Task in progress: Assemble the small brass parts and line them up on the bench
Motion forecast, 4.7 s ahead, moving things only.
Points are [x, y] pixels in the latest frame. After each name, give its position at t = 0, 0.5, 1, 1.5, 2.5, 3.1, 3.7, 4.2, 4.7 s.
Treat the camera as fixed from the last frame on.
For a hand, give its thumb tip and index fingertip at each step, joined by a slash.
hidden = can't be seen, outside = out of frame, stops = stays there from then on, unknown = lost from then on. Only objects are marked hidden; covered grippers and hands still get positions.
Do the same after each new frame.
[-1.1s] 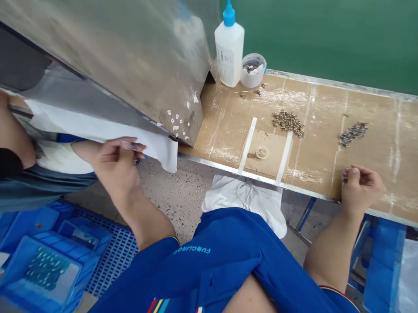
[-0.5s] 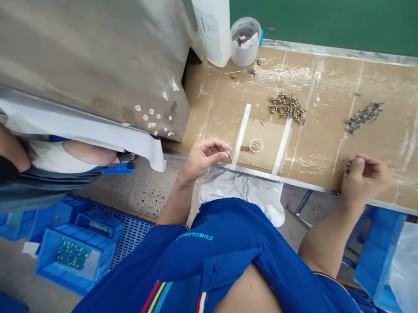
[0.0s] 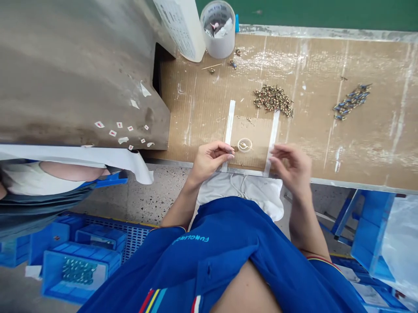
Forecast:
wooden toothpick: [296, 146] [247, 144] [250, 145] [246, 155] [247, 146] hidden hidden hidden hidden
small blue-tipped metal part: [233, 154] [238, 159] [240, 159] [240, 158] [238, 159] [239, 160] [238, 159] [242, 161] [244, 161]
small brass fitting: hidden hidden hidden hidden hidden [285, 115] [275, 144] [250, 158] [247, 160]
left hand: [236, 157]/[232, 153] [240, 160]/[239, 161] [241, 160]/[241, 161] [241, 160]/[242, 160] [239, 159]/[240, 159] [239, 160]/[238, 161] [237, 161]/[240, 161] [243, 162]/[242, 164] [244, 162]/[243, 164]
right hand: [268, 158]/[271, 149] [246, 142]/[241, 145] [255, 144]/[251, 148] [252, 152]/[248, 156] [252, 147]/[248, 150] [286, 115]/[285, 116] [276, 145]/[276, 145] [251, 158]/[248, 155] [246, 161]/[247, 161]

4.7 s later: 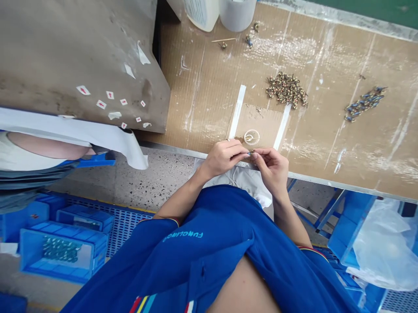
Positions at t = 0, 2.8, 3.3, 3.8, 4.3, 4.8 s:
wooden toothpick: hidden hidden [257, 138] [255, 138] [248, 148] [245, 151]
small blue-tipped metal part: hidden hidden [211, 166] [238, 152] stops
right hand: [252, 154]/[251, 154] [300, 123]/[297, 124] [258, 140]/[257, 142] [256, 134]/[250, 139] [258, 146]/[252, 148] [252, 148]/[246, 151]

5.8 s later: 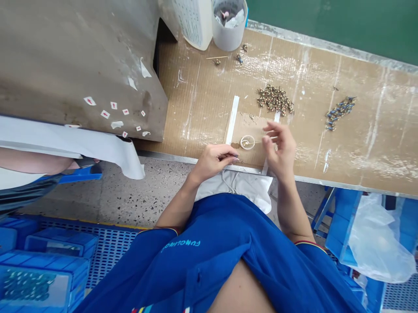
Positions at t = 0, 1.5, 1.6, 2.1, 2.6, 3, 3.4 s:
right hand: [263, 134]/[263, 125] [243, 157]/[244, 158] [242, 158]/[243, 159] [238, 161]/[243, 165] [240, 160]/[243, 163] [242, 158]/[244, 161] [242, 160]/[245, 165]

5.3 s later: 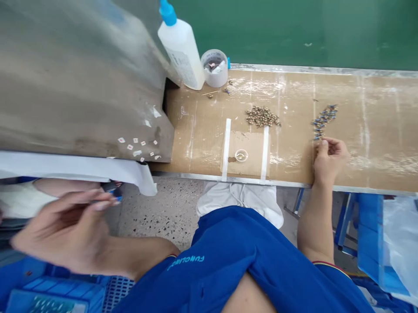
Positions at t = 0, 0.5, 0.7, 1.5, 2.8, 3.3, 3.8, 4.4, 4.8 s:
wooden toothpick: [319, 141] [297, 153] [255, 156] [243, 156] [247, 160] hidden hidden hidden hidden
small blue-tipped metal part: [118, 200] [226, 170] [230, 168] [236, 169] stops
small brass fitting: hidden hidden hidden hidden hidden hidden [269, 126] [243, 169] [238, 168]
left hand: [119, 185]/[100, 181] [226, 171]/[224, 168] [235, 171]/[229, 170] [239, 169]/[232, 174] stops
right hand: [321, 140]/[321, 142] [298, 149]/[298, 150] [256, 158]/[257, 152] [242, 152]/[241, 158] [251, 156]/[249, 159] [269, 133]/[268, 133] [270, 128]/[271, 129] [240, 171]/[242, 170] [237, 169]/[238, 169]

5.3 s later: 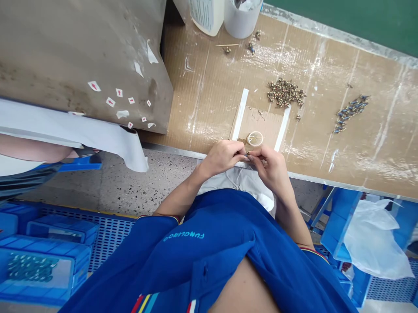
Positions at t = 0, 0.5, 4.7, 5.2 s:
left hand: [250, 157]/[240, 158] [248, 158]/[241, 160] outside [191, 182]/[194, 176]
right hand: [250, 156]/[250, 160] [248, 157]/[249, 160] [344, 142]/[347, 140] [345, 133]/[349, 140]

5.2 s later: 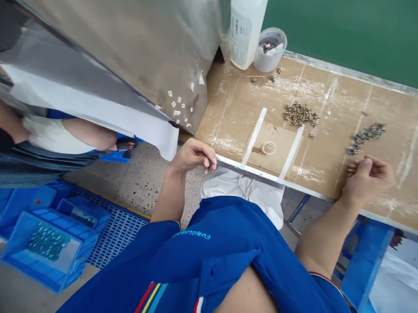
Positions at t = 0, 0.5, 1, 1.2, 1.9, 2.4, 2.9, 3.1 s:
wooden toothpick: [361, 160] [307, 159] [272, 145] [274, 144] [273, 153] [271, 154] stops
small blue-tipped metal part: [212, 167] [254, 157] [259, 154] stops
left hand: [215, 164]/[215, 164] [257, 161]/[252, 157] [262, 156]/[262, 158] stops
right hand: [363, 155]/[367, 162] [312, 160]/[312, 157] [275, 144]/[271, 146] [277, 142]/[271, 145] [284, 152]/[279, 153] [280, 152]/[276, 154] [277, 155]/[272, 156] [276, 155]/[271, 156]

